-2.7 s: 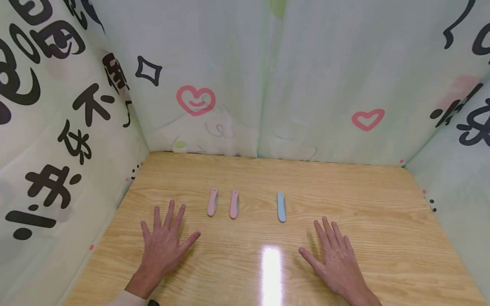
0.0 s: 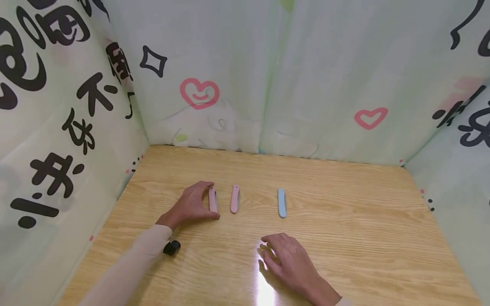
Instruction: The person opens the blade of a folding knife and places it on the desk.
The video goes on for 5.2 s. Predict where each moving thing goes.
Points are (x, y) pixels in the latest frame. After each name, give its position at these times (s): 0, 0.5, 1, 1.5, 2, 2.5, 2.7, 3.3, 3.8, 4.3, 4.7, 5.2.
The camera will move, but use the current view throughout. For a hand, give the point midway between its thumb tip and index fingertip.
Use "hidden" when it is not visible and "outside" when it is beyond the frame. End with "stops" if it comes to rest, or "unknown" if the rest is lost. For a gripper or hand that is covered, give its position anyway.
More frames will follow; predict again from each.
pink folding knife: (213, 200) (221, 210) (235, 232) (239, 239) (244, 240) (247, 237) (248, 238) (251, 239) (252, 240) (254, 239) (256, 239) (262, 237)
left hand: (224, 198) (232, 212) (245, 231) (250, 232) (257, 240) (257, 240) (257, 235) (262, 225) (259, 226) (257, 227) (252, 232) (248, 243)
right hand: (269, 243) (258, 235) (250, 237) (251, 240) (255, 240) (258, 239) (261, 237) (262, 230) (265, 229) (271, 223) (277, 219) (283, 214)

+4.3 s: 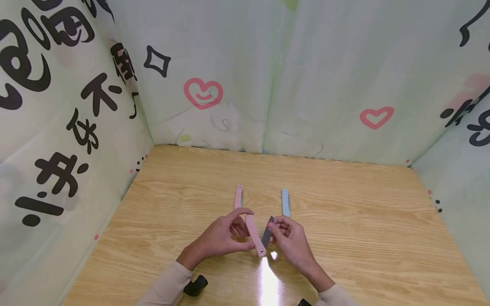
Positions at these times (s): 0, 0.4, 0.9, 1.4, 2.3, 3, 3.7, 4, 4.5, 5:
pink folding knife: (257, 239) (261, 239) (265, 235) (266, 228) (259, 221) (225, 190) (220, 190) (220, 188) (222, 185) (222, 185)
left hand: (261, 227) (255, 232) (252, 243) (259, 247) (251, 232) (230, 206) (226, 201) (226, 200) (229, 195) (249, 200)
right hand: (274, 224) (280, 220) (287, 214) (288, 209) (290, 212) (280, 223) (274, 234) (274, 236) (274, 238) (268, 245)

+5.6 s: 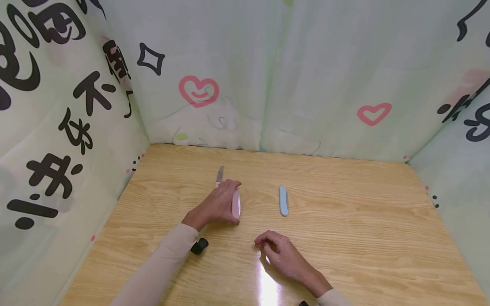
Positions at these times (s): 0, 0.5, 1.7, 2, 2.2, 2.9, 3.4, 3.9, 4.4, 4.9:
pink folding knife: (237, 204) (238, 207) (249, 224) (251, 224) (252, 226) (253, 230) (258, 229) (263, 228) (263, 227) (261, 223)
left hand: (247, 200) (248, 205) (260, 212) (262, 208) (261, 212) (255, 214) (250, 220) (249, 238) (254, 242) (256, 235)
right hand: (265, 241) (266, 231) (261, 217) (263, 217) (264, 217) (267, 217) (278, 212) (284, 208) stops

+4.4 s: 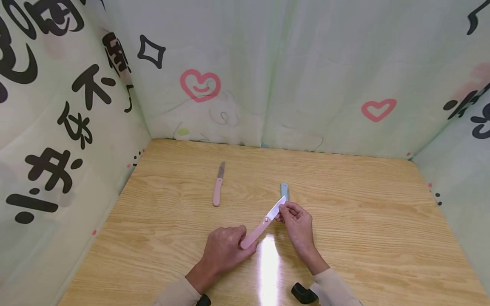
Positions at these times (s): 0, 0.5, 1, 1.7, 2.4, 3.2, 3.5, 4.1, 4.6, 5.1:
pink folding knife: (264, 224) (263, 220) (261, 221) (249, 187) (245, 186) (241, 186) stops
light blue folding knife: (284, 190) (284, 190) (284, 190) (284, 190) (284, 190) (284, 190) (284, 190) (284, 190) (286, 199) (284, 203)
left hand: (255, 239) (257, 232) (253, 229) (253, 203) (251, 200) (246, 199) (244, 196) (257, 206) (265, 218) (266, 220)
right hand: (286, 204) (287, 204) (285, 204) (292, 204) (286, 209) (283, 213) (283, 215) (289, 197) (290, 197) (286, 200)

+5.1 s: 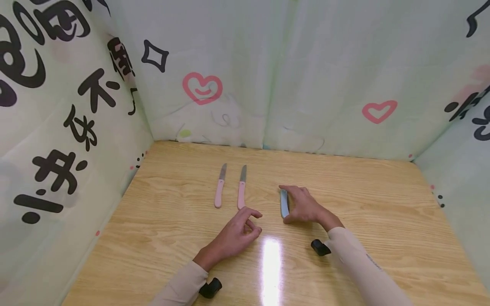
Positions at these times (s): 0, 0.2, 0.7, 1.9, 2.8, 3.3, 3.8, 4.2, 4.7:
light blue folding knife: (284, 204) (283, 205) (271, 217) (262, 232) (259, 236) (265, 238) (274, 238) (278, 233) (281, 229)
left hand: (268, 221) (269, 222) (273, 220) (271, 214) (269, 217) (264, 220) (266, 237) (266, 237) (271, 232)
right hand: (287, 201) (287, 203) (273, 213) (272, 228) (269, 229) (273, 226) (283, 222) (289, 211) (294, 207)

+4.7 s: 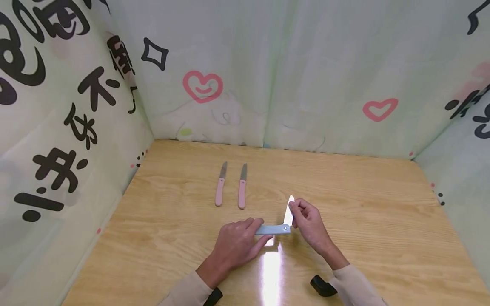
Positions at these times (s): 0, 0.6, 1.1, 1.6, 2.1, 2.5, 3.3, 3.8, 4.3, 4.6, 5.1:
light blue folding knife: (281, 227) (276, 225) (273, 216) (271, 221) (272, 210) (276, 193) stops
left hand: (271, 231) (266, 226) (267, 225) (265, 232) (276, 230) (276, 226) (258, 228) (250, 222) (209, 196) (208, 204) (214, 206)
right hand: (294, 206) (294, 207) (295, 204) (291, 203) (278, 204) (282, 190) (281, 186) (283, 184) (306, 193) (314, 205) (320, 206)

